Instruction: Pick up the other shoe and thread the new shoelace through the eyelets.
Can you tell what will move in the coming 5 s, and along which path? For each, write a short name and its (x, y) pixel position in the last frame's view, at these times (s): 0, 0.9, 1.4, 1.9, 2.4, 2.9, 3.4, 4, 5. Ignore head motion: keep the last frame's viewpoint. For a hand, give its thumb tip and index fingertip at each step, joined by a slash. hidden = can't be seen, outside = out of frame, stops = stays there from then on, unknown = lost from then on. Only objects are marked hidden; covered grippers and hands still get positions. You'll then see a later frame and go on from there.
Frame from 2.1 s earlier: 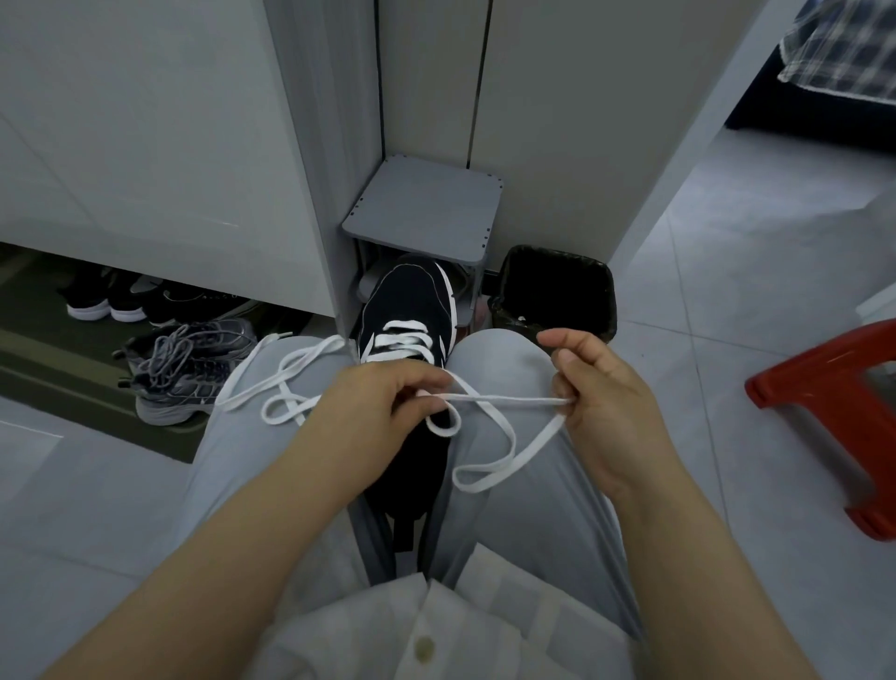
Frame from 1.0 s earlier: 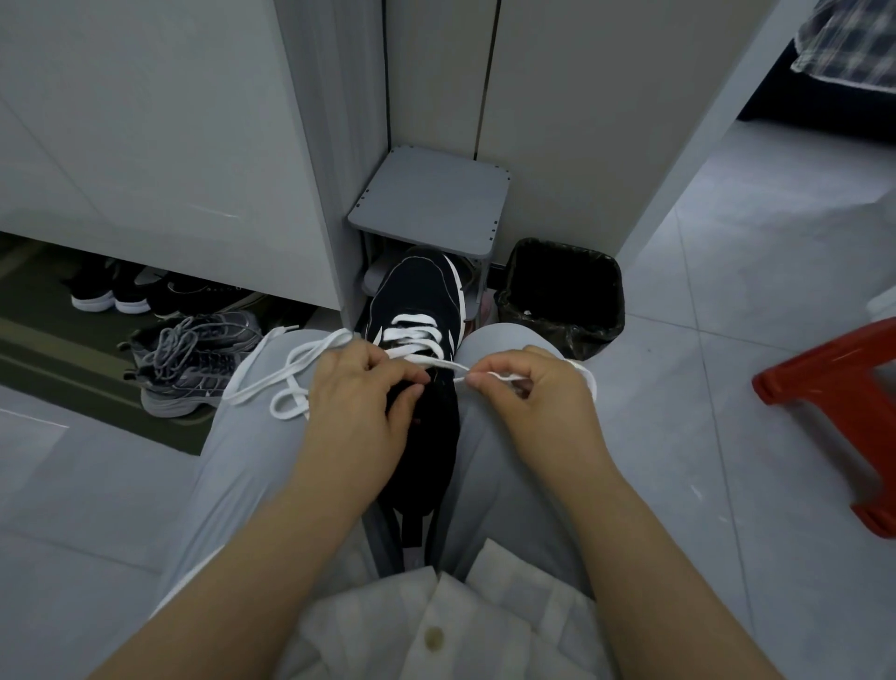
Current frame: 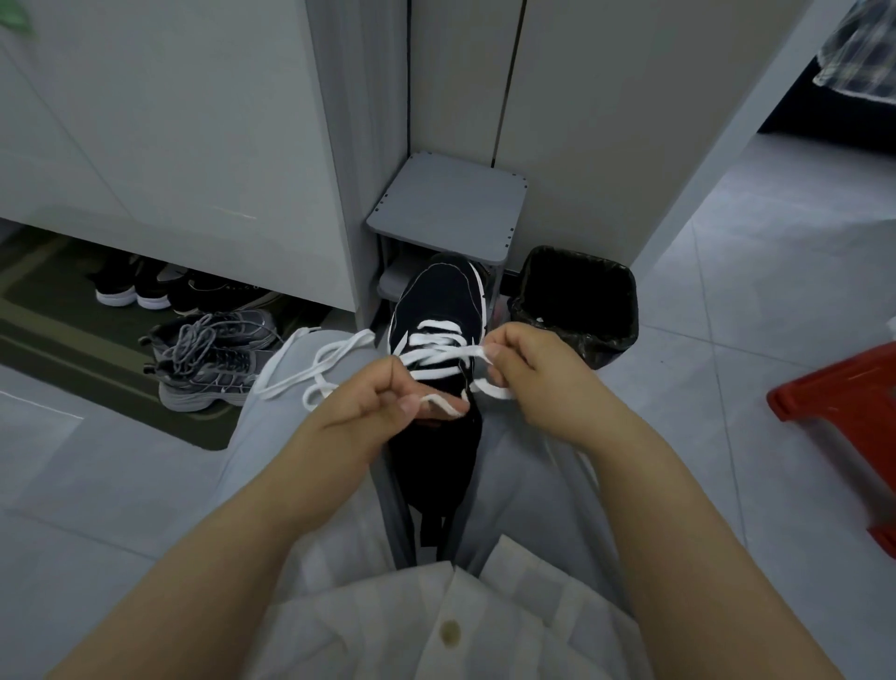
white shoelace: (442, 359) (443, 356) (452, 361) (441, 363) (410, 377) (421, 366) (441, 386) (460, 381) (437, 371)
left hand: (420, 402)/(423, 417) (395, 350)/(399, 373) (431, 369)/(437, 395) (442, 405)/(429, 400) (353, 357)/(343, 387) (397, 346)/(411, 337) (419, 369)/(403, 391) (421, 338)/(430, 379) (247, 300)/(258, 308)
right hand: (485, 344)/(481, 368) (477, 373)/(541, 359) (461, 411)/(508, 356) (457, 407)/(500, 366) (479, 378)/(504, 394) (425, 419)/(429, 382) (517, 410)/(536, 439) (480, 376)/(482, 371) (562, 374)/(533, 376)

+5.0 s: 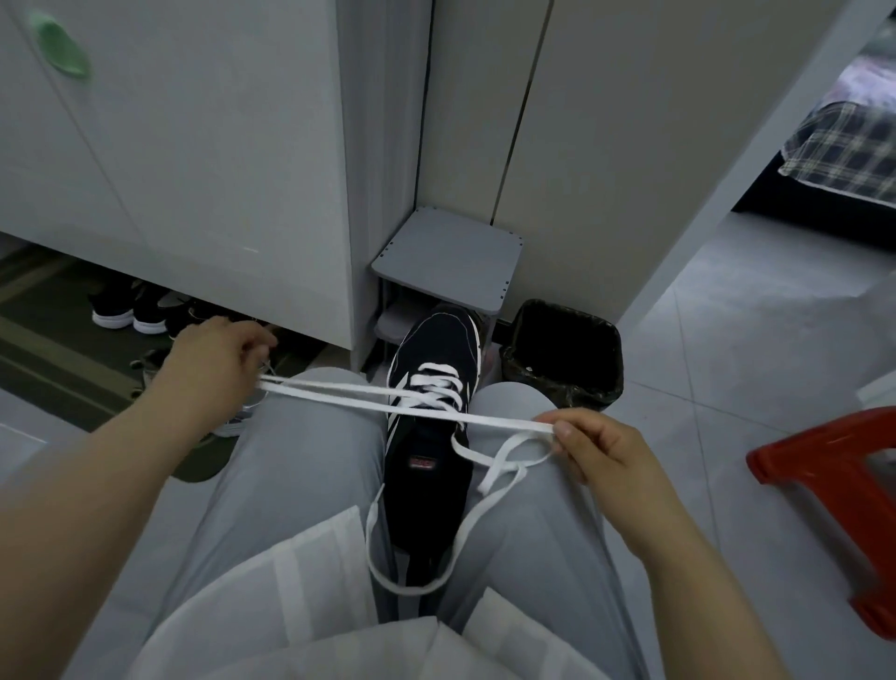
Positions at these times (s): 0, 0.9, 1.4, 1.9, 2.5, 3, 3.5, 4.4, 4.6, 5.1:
black sneaker with white stripes: (430, 435) (425, 414) (419, 407) (419, 409) (420, 409) (417, 404) (417, 401) (423, 439) stops
white shoelace: (434, 412) (414, 393) (406, 391) (419, 390) (420, 393) (410, 391) (410, 391) (425, 401) stops
left hand: (259, 333)/(266, 341) (414, 445)/(432, 411) (394, 440)/(390, 443) (360, 455)/(368, 448) (397, 399)/(394, 407) (396, 413)/(385, 427) (394, 404)/(396, 410) (401, 408)/(393, 411) (379, 394)/(386, 402) (333, 382)/(331, 381)
right hand: (553, 422)/(526, 422) (398, 432)/(407, 433) (409, 422)/(407, 418) (424, 420)/(408, 417) (407, 428)/(405, 423) (401, 423)/(397, 419) (402, 426)/(396, 424) (428, 432)/(427, 419) (451, 407)/(444, 416) (467, 446)/(467, 445)

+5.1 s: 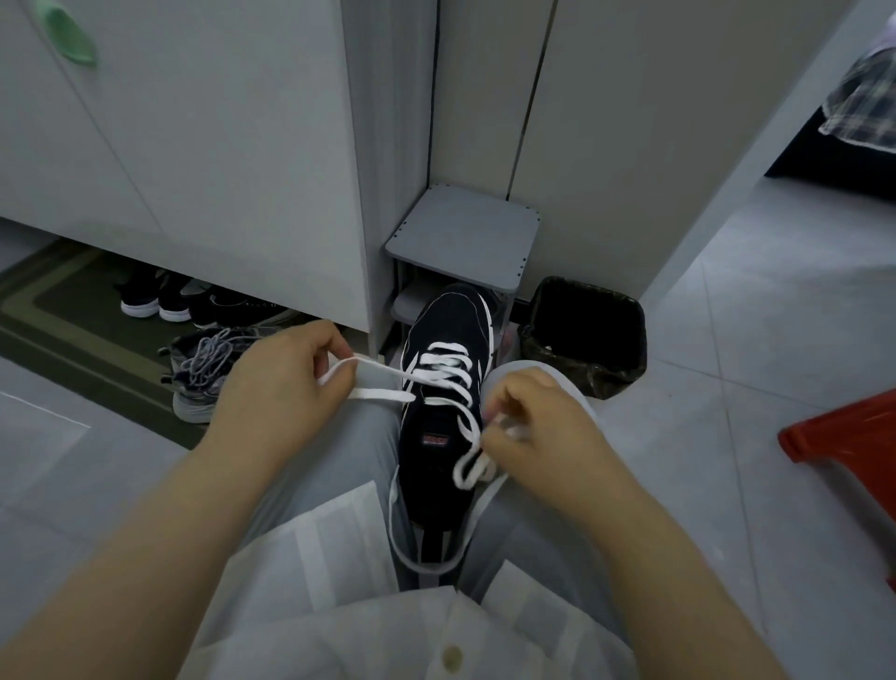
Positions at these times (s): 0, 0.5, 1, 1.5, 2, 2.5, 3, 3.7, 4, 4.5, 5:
black sneaker with white stripes: (441, 418) (441, 418) (437, 412) (436, 413) (438, 416) (435, 411) (449, 424) (445, 397) stops
white shoelace: (441, 386) (444, 394) (476, 402) (487, 404) (460, 397) (484, 401) (472, 400) (468, 402) (457, 392) stops
left hand: (348, 362)/(346, 361) (361, 367)/(353, 375) (398, 394)/(388, 381) (426, 591)/(421, 535) (466, 564)/(443, 512) (469, 532)/(470, 485) (357, 329)/(366, 345) (464, 443)/(473, 396) (459, 429)/(446, 431) (466, 427)/(452, 420) (466, 428)/(458, 424)
right hand: (484, 424)/(485, 423) (498, 354)/(481, 372) (628, 345)/(651, 378) (628, 345)/(645, 373) (468, 459)/(487, 464) (521, 441)/(530, 448) (565, 414)/(570, 425) (484, 415)/(487, 415) (503, 401)/(500, 408) (485, 413)/(477, 412) (476, 415)/(472, 413)

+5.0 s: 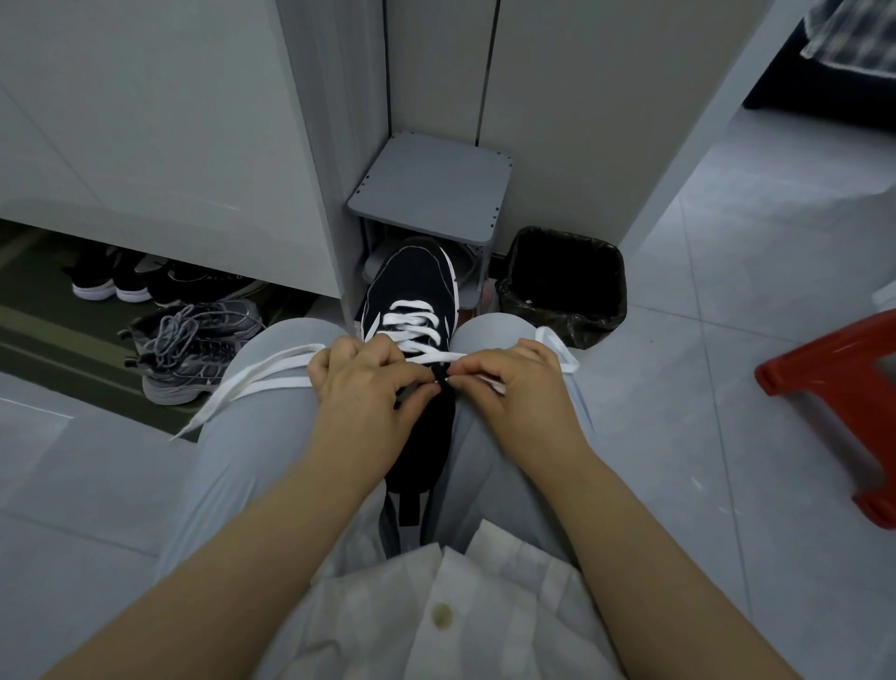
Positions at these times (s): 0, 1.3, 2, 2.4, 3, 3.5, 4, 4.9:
black sneaker with white stripes: (416, 358) (410, 374) (410, 374) (410, 374) (433, 367) (454, 340) (388, 363) (388, 363)
white shoelace: (420, 351) (402, 368) (423, 354) (406, 361) (430, 364) (461, 346) (418, 324) (402, 334)
left hand: (437, 388)/(430, 384) (224, 292)/(215, 326) (420, 390)/(416, 406) (387, 389)/(356, 412) (413, 371)/(415, 322) (447, 353)/(443, 356) (400, 343)/(411, 343) (305, 319)/(313, 310)
right hand: (447, 373)/(444, 371) (490, 351)/(484, 365) (493, 341)/(500, 350) (446, 380)/(448, 355) (444, 392)/(463, 360) (475, 382)/(496, 357) (411, 331)/(377, 356) (501, 332)/(483, 342)

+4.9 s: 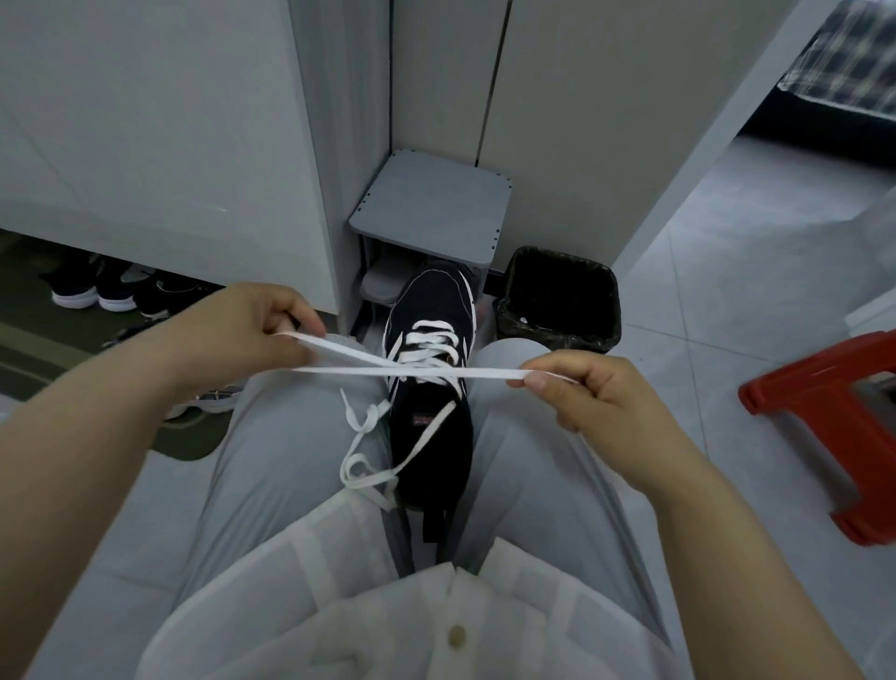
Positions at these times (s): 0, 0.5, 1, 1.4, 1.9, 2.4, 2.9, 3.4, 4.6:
black sneaker with white stripes: (430, 390) (430, 390) (430, 390) (423, 373) (416, 380) (419, 380) (424, 395) (447, 398) (447, 398)
white shoelace: (420, 370) (417, 434) (406, 381) (401, 373) (400, 372) (414, 371) (427, 391) (406, 380) (433, 386)
left hand: (318, 351)/(327, 342) (467, 386)/(464, 372) (367, 381)/(378, 348) (388, 386)/(398, 384) (395, 395)/(380, 413) (389, 392)/(389, 400) (392, 372)/(392, 357) (366, 340)/(372, 351) (405, 486)/(389, 492)
right hand: (522, 373)/(504, 383) (421, 382)/(404, 388) (449, 386)/(430, 387) (405, 377)/(413, 420) (412, 392)/(400, 417) (410, 403)/(395, 403) (620, 308)/(624, 317) (459, 373)/(450, 377) (499, 362)/(498, 375)

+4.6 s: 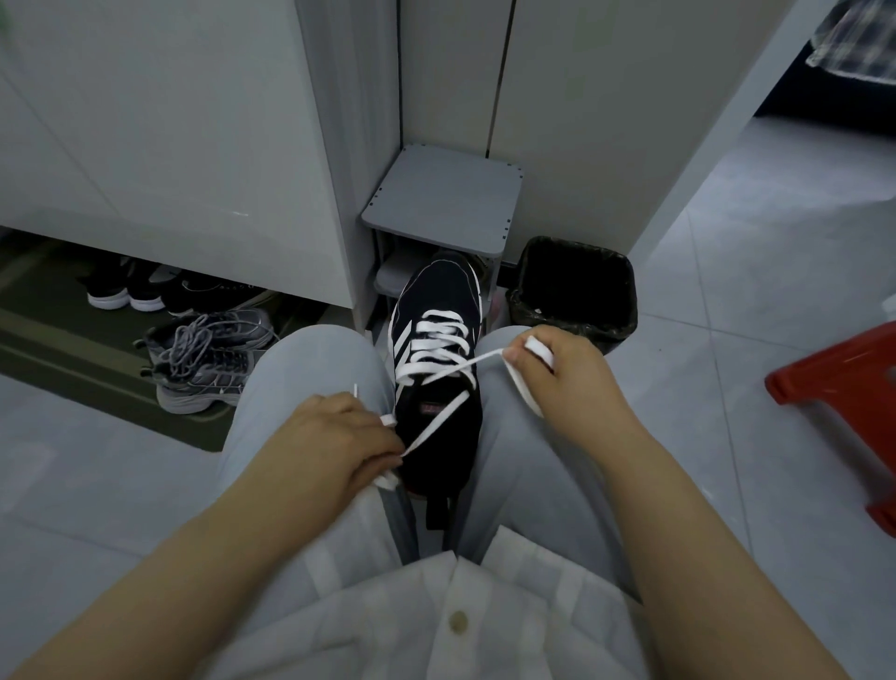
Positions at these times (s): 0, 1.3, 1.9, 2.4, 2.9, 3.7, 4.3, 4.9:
black sneaker with white stripes: (437, 381) (437, 381) (437, 381) (437, 381) (437, 381) (442, 369) (437, 361) (438, 391)
white shoelace: (441, 369) (495, 366) (537, 386) (485, 364) (463, 380) (460, 380) (452, 368) (444, 375)
left hand: (414, 464)/(399, 473) (501, 396)/(493, 384) (562, 394)/(583, 358) (482, 322)/(494, 280) (560, 426)/(546, 450) (485, 409)/(463, 402) (451, 416)/(455, 401) (426, 380)/(424, 399)
right hand: (506, 346)/(506, 359) (583, 344)/(552, 321) (572, 346)/(553, 329) (547, 375)/(553, 348) (604, 355)/(614, 336) (504, 400)/(496, 401) (472, 389)/(462, 397) (487, 354)/(485, 370)

